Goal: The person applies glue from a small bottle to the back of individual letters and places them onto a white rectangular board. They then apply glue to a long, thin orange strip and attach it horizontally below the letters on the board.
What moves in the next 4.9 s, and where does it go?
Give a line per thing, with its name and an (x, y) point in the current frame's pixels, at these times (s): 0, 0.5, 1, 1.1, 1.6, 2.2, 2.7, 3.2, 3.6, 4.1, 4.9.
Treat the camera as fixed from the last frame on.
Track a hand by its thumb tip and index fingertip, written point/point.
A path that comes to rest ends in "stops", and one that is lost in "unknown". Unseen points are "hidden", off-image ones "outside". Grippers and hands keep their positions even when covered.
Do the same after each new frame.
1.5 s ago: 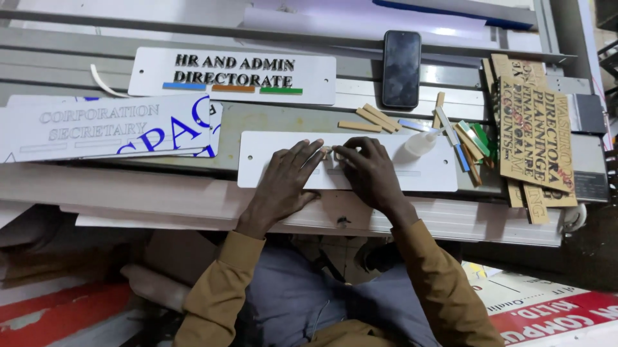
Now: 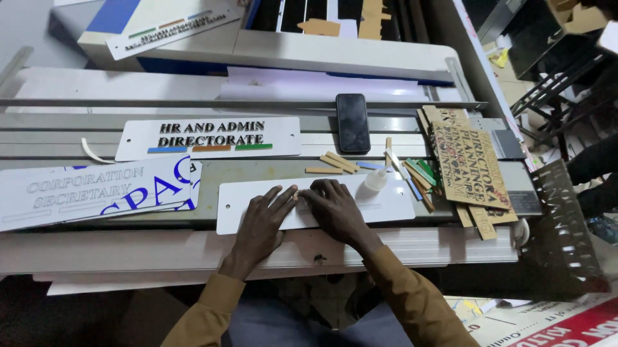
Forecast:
left hand: (277, 230)/(296, 200) (280, 229)/(296, 200) (283, 231)/(293, 199) (286, 226)/(292, 196) (282, 220)/(290, 198) (277, 206)/(285, 195) (280, 221)/(293, 197) (272, 225)/(292, 197) (275, 226)/(292, 197) (272, 227)/(291, 196) (277, 220)/(292, 198)
right hand: (312, 204)/(302, 196) (305, 219)/(299, 194) (303, 233)/(299, 193) (302, 236)/(301, 191) (317, 225)/(302, 191) (307, 229)/(301, 195) stops

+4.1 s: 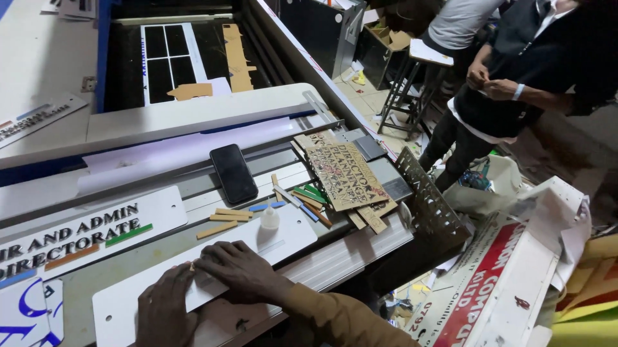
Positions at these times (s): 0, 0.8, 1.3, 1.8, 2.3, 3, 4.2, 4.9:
left hand: (183, 313)/(193, 270) (186, 303)/(194, 272) (186, 310)/(193, 271) (188, 304)/(193, 271) (190, 305)/(195, 273) (188, 315)/(190, 266) (196, 308)/(196, 268) (196, 312)/(178, 285)
right hand: (226, 300)/(196, 264) (225, 297)/(196, 263) (229, 295)/(195, 263) (226, 299)/(196, 262) (226, 300)/(197, 262) (228, 293)/(196, 263) (228, 292)/(198, 261) (263, 290)/(251, 263)

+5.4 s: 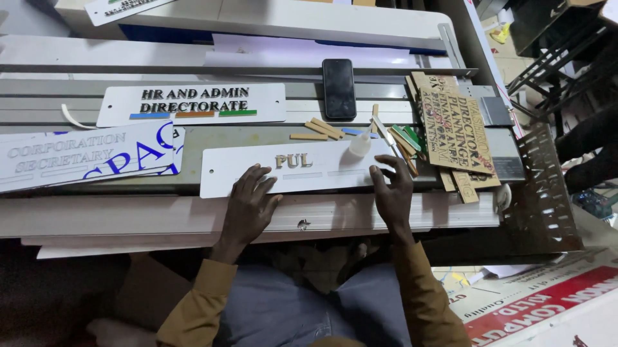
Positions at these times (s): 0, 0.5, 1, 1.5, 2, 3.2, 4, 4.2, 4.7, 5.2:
thin orange strip: (408, 162) (408, 162) (408, 162) (404, 157) (400, 152) (335, 186) (331, 186) (328, 190) (328, 206) (328, 201)
left hand: (281, 197)/(275, 181) (282, 195)/(276, 182) (282, 194)/(277, 181) (318, 182)/(321, 173) (344, 195)/(347, 187) (339, 183)/(335, 177) (326, 191)/(330, 179) (324, 194)/(325, 181) (325, 200)/(332, 189) (324, 199)/(331, 189)
right hand: (370, 166)/(375, 158) (359, 157)/(377, 135) (362, 162)/(375, 137) (400, 163)/(406, 145) (407, 166)/(408, 154) (343, 193)/(341, 185) (336, 201)/(334, 190) (334, 203)/(334, 192) (333, 200)/(337, 186) (336, 196)/(336, 193)

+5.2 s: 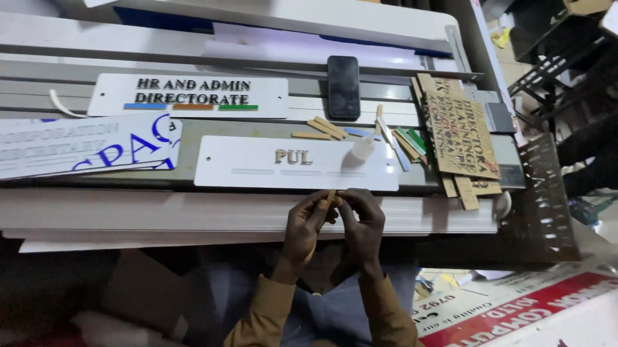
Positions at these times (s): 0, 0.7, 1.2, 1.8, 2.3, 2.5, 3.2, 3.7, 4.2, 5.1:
thin orange strip: (329, 202) (343, 202) (342, 204) (337, 209) (327, 203) (322, 212) (312, 203) (276, 181) (262, 144) (265, 145)
brown backing paper scrap: hidden hidden hidden hidden hidden hidden (324, 206) (344, 211) hidden hidden
left hand: (325, 200)/(333, 190) (342, 206)/(345, 192) (343, 207)/(345, 195) (338, 211)/(340, 200) (327, 205)/(331, 195) (326, 203)/(330, 193) (306, 189)/(310, 180) (269, 173)/(272, 163) (261, 145)/(258, 134) (264, 143)/(263, 136)
right hand: (338, 198)/(339, 195) (350, 201)/(350, 198) (350, 204)/(350, 200) (344, 207)/(344, 204) (334, 201)/(333, 199) (331, 197)/(331, 197) (334, 204)/(330, 208) (349, 200)/(348, 199) (303, 187)/(303, 181) (295, 173)/(285, 169)

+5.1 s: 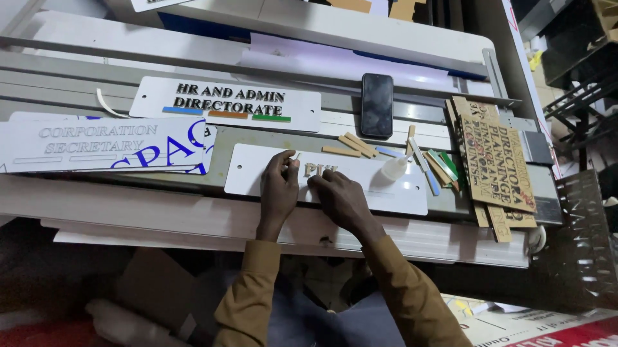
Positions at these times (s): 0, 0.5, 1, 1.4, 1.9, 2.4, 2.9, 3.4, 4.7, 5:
small translucent glue bottle: (394, 169) (394, 169) (394, 169) (394, 169) (394, 169) (394, 169) (394, 169) (394, 169) (396, 171) (393, 182)
thin orange strip: (295, 160) (295, 161) (298, 162) (297, 162) (280, 172) (293, 190) (342, 220) (334, 207) (299, 178) (303, 167)
brown backing paper scrap: hidden hidden hidden (379, 214) (366, 221) (355, 228) (362, 228) hidden hidden hidden
left hand: (294, 159)/(293, 151) (294, 161)/(295, 154) (297, 162)/(297, 155) (296, 162)/(296, 155) (273, 163)/(277, 150) (289, 182)/(295, 166) (360, 232)/(357, 203) (338, 214)/(341, 199) (298, 181)/(307, 171) (301, 176)/(302, 165)
right hand: (321, 190)/(312, 185) (319, 191)/(314, 187) (321, 187)/(314, 183) (383, 199)/(378, 193) (347, 221)/(350, 220) (359, 216)/(361, 210) (379, 216)/(378, 209) (400, 208)/(403, 202) (395, 175)/(401, 158) (390, 185)/(393, 174)

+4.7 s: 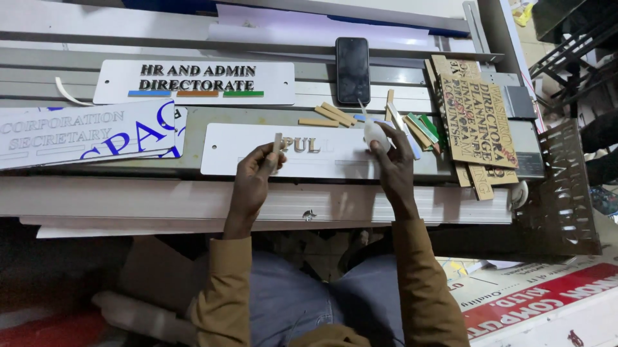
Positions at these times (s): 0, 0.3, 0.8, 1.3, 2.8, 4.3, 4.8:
small translucent glue bottle: (375, 136) (372, 147) (354, 160) (336, 162) (331, 162) (353, 167) (363, 169)
right hand: (374, 140)/(379, 122) (369, 151)/(373, 139) (348, 161)/(355, 151) (330, 162)/(338, 154) (324, 164)/(333, 156) (346, 168)/(355, 161) (355, 168)/(366, 161)

